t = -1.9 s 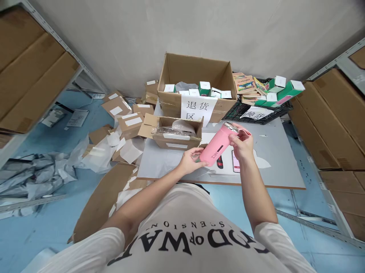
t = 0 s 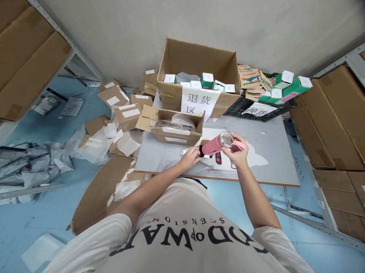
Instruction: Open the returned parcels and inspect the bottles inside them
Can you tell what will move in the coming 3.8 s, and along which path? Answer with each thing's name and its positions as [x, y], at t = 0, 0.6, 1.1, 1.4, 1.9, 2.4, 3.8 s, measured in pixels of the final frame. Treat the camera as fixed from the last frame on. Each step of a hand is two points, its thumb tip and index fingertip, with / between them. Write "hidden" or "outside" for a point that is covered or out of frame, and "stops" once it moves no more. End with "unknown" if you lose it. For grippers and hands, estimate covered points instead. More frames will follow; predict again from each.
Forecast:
pink bottle with steel cap: [217, 144] [210, 148] [206, 149] [204, 149] [203, 151] stops
right hand: [222, 149]/[232, 135] [212, 156]/[219, 142] [206, 156]/[207, 144] [204, 155]/[205, 143] [207, 154]/[206, 152] [208, 154]/[207, 150] [211, 157]/[208, 158]

